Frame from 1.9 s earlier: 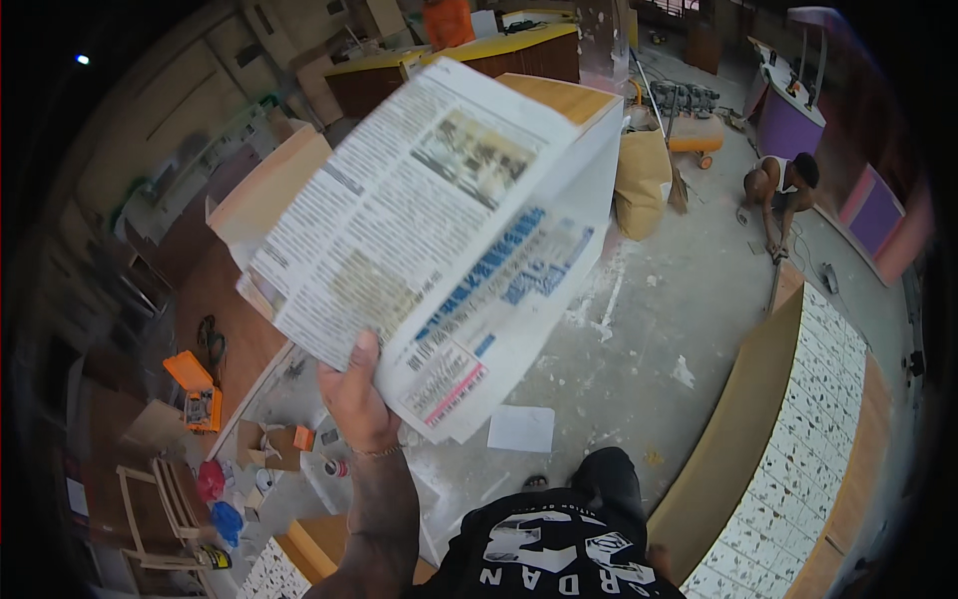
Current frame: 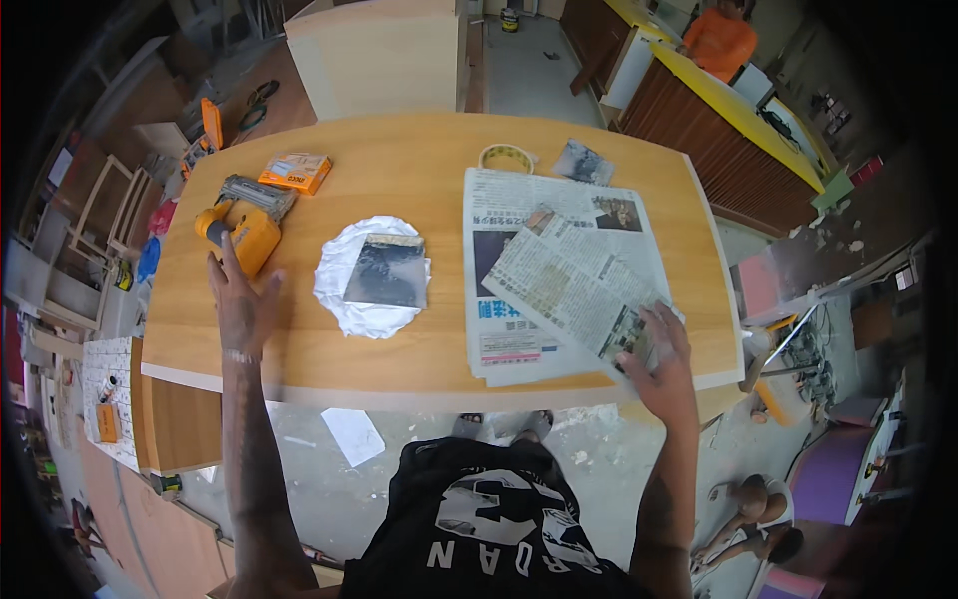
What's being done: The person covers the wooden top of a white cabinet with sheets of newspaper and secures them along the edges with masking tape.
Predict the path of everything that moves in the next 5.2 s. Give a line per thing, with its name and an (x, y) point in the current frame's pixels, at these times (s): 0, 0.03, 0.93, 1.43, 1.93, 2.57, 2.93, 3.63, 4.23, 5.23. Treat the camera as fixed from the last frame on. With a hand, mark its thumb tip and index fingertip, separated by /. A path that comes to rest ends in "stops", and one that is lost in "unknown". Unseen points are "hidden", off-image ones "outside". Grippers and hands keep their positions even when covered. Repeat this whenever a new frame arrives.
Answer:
folded newspaper stack with blue headline: (516, 285) (516, 285) (519, 134) (440, 193) stops
large newspaper sheet with missile photo: (576, 292) (578, 293) (759, 334) (670, 289) (609, 291) (680, 280) (781, 315) (691, 284) (711, 299) (694, 300)
orange power sander: (242, 235) (245, 234) (252, 201) hidden hidden hidden hidden hidden hidden hidden
left hand: (272, 265)/(234, 231) (280, 271)/(241, 233) (335, 89)/(330, 108) (362, 226)/(330, 200) (591, 383)/(614, 368) (655, 216)/(640, 215) (731, 247)/(691, 227) (704, 368)/(712, 346) (655, 261)/(642, 256) (642, 254)/(624, 254)
right hand: (641, 349)/(662, 311) (635, 347)/(656, 306) (764, 394)/(763, 388) (716, 342)/(713, 325) (674, 313)/(661, 295) (705, 319)/(707, 315) (826, 333)/(838, 343) (707, 366)/(719, 359) (728, 380)/(741, 379) (778, 334)/(772, 322)

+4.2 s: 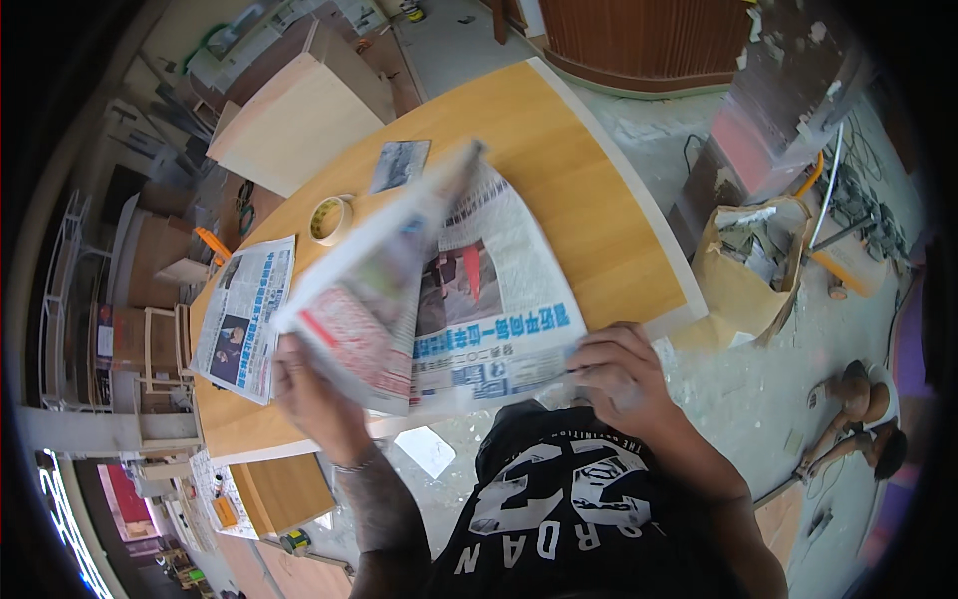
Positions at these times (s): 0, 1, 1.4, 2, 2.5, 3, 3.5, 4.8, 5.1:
large newspaper sheet with missile photo: (434, 299) (416, 313) (437, 334) (420, 346) (480, 252) (547, 243) (547, 266) (424, 255) (445, 288)
left hand: (284, 336)/(299, 322) (227, 368)/(225, 371) (325, 448)/(308, 446) (439, 475)/(433, 460) (465, 497)/(461, 492) (354, 457)/(342, 439) (395, 296)/(381, 280) (284, 428)/(280, 435) (310, 450)/(311, 447)
right hand: (581, 370)/(587, 372) (672, 259)/(643, 247) (445, 211)/(443, 189) (466, 392)/(407, 391) (439, 36)/(443, 40) (691, 118)/(694, 127) (711, 179)/(724, 165) (668, 276)/(656, 271) (649, 337)/(630, 332)

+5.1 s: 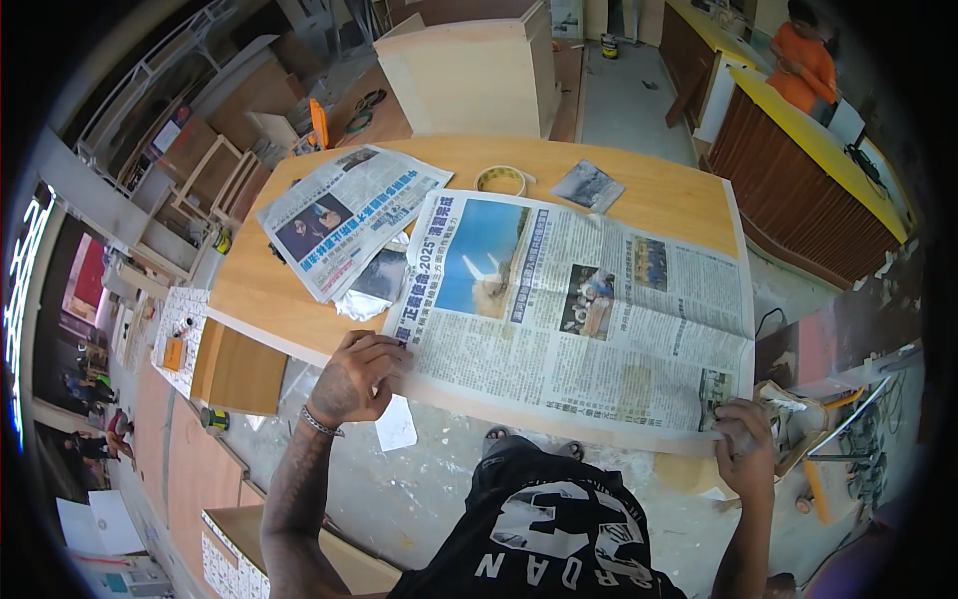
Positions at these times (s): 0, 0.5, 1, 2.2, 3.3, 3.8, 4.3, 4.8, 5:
large newspaper sheet with missile photo: (576, 307) (570, 304) (570, 304) (564, 311) (614, 308) (610, 305) (615, 310) (608, 306) (608, 306)
roll of masking tape: (501, 183) (501, 183) (537, 134) (587, 371) (672, 389) (675, 388) (693, 396) (568, 485) (508, 541)
left hand: (387, 368)/(393, 365) (473, 167)/(467, 158) (455, 134)/(444, 130) (382, 276)/(388, 238) (466, 371)/(480, 331) (466, 369)/(479, 327) (462, 376)/(473, 331) (453, 397)/(469, 359) (539, 534)/(563, 521)
right hand: (729, 437)/(726, 425) (670, 447)/(677, 428) (519, 368)/(579, 308) (582, 359)/(588, 339) (718, 402)/(724, 383) (722, 401)/(727, 381) (727, 409)/(742, 386) (601, 507)/(676, 445) (531, 549)/(576, 476)

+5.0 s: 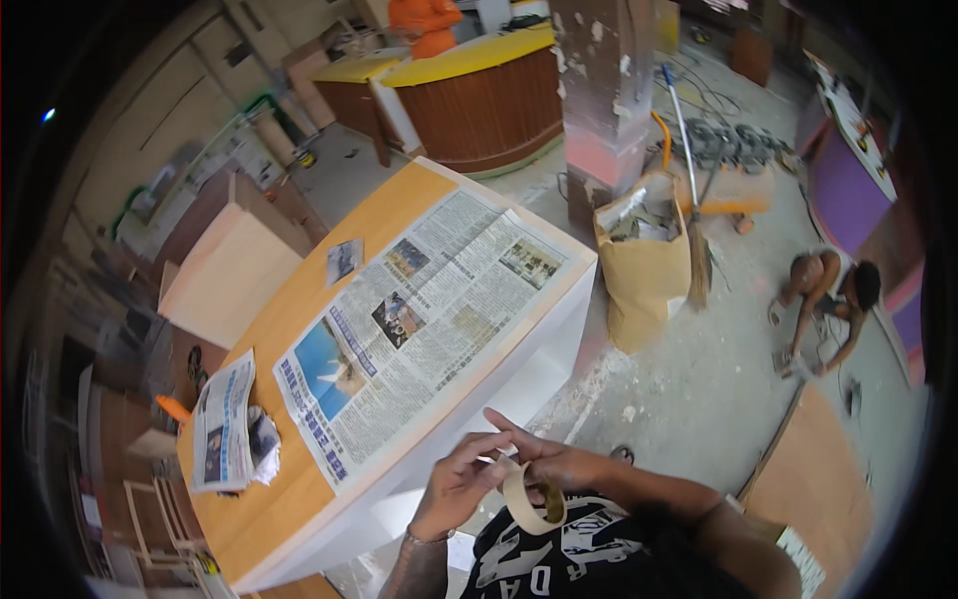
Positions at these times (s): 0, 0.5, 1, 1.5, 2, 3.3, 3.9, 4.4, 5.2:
roll of masking tape: (534, 497) (656, 446) (705, 367) (760, 392) (731, 361) (720, 369) (710, 371) (710, 379) (706, 371)
left hand: (500, 461)/(507, 439) (629, 434)/(625, 435) (620, 294)/(627, 296) (472, 151)/(465, 155) (467, 167)/(458, 170) (505, 183)/(475, 176) (580, 241)/(550, 214) (539, 195)/(497, 183) (367, 243)/(341, 244)
right hand: (526, 478)/(492, 411) (667, 432)/(652, 422) (708, 387)/(702, 365) (749, 389)/(743, 397) (732, 350)/(726, 367) (720, 358)/(720, 370) (713, 360)/(711, 375) (717, 368)/(713, 383) (712, 362)/(709, 373)

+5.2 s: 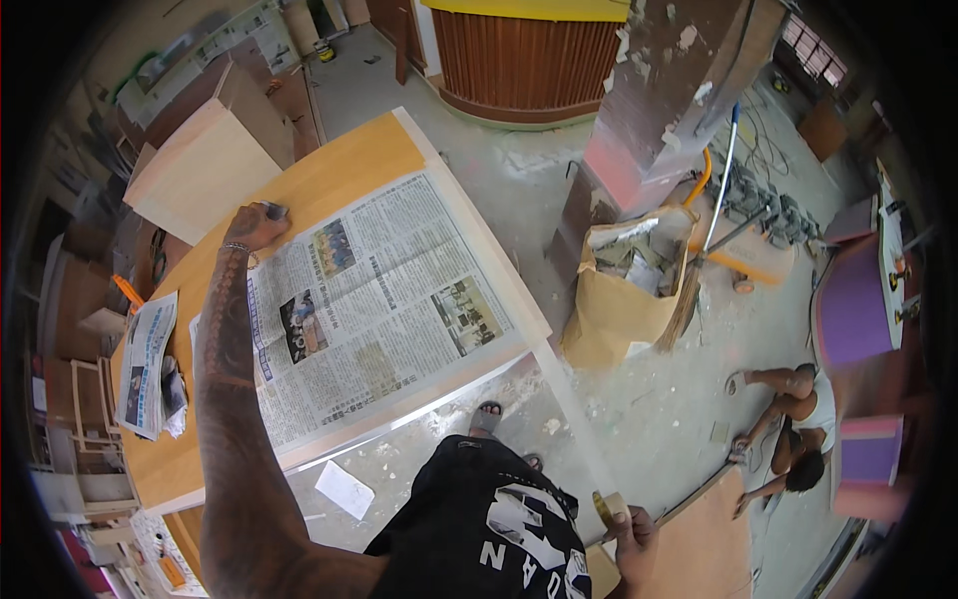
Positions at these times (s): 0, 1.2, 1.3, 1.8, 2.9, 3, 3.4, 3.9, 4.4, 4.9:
roll of masking tape: (611, 512) (649, 517) (653, 519) outside (602, 576) (594, 568) (449, 539) (428, 535) (621, 355) (615, 333)
flat gray metal scraper: (272, 213) (505, 314) (505, 315) (529, 312) (334, 272) stops
left hand: (289, 219)/(266, 209) (524, 317)/(510, 281) (526, 319)/(511, 283) (537, 347)/(525, 318) (458, 546)/(466, 539) (412, 535)/(422, 531) (289, 542)/(291, 534) (226, 552)/(224, 550) (226, 513)/(220, 514) (226, 508)/(220, 510)
right hand: (621, 510)/(613, 513) (648, 520)/(647, 520) (650, 523)/(652, 522) outside (603, 587)/(605, 576) (604, 580)/(597, 565) (472, 555)/(446, 523) (448, 542)/(407, 525) (642, 346)/(635, 347) (622, 330)/(618, 334)

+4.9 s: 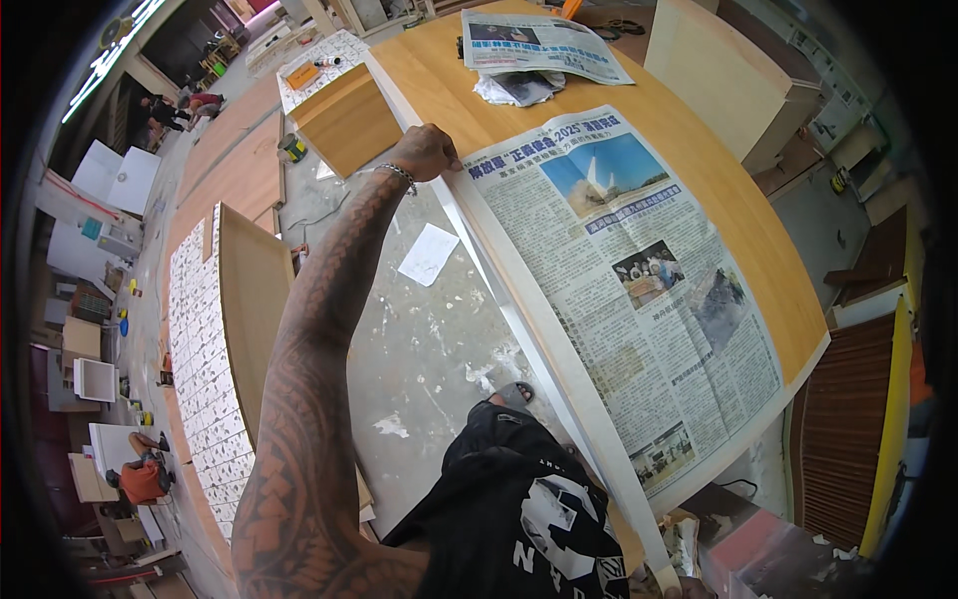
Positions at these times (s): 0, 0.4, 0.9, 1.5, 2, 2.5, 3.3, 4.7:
roll of masking tape: (668, 581) (672, 579) (670, 566) (669, 551) (664, 552) (663, 551) (678, 559) (689, 556)
flat gray metal scraper: (718, 307) (718, 307) (718, 307) (718, 307) (718, 307) (718, 307) (718, 307) (676, 473)
left hand: (457, 164)/(451, 156) (458, 167)/(451, 160) (459, 166)/(447, 163) (457, 162)/(446, 156) (478, 186)/(477, 175) (635, 510)/(664, 472) (624, 474)/(666, 438) (694, 478)/(696, 469)
right hand: (671, 588)/(664, 582) (670, 588)/(672, 579) (671, 568)/(667, 568) (669, 551)/(666, 547) (661, 555)/(658, 553) (660, 554)/(659, 552) (675, 555)/(674, 548) (694, 541)/(691, 539)

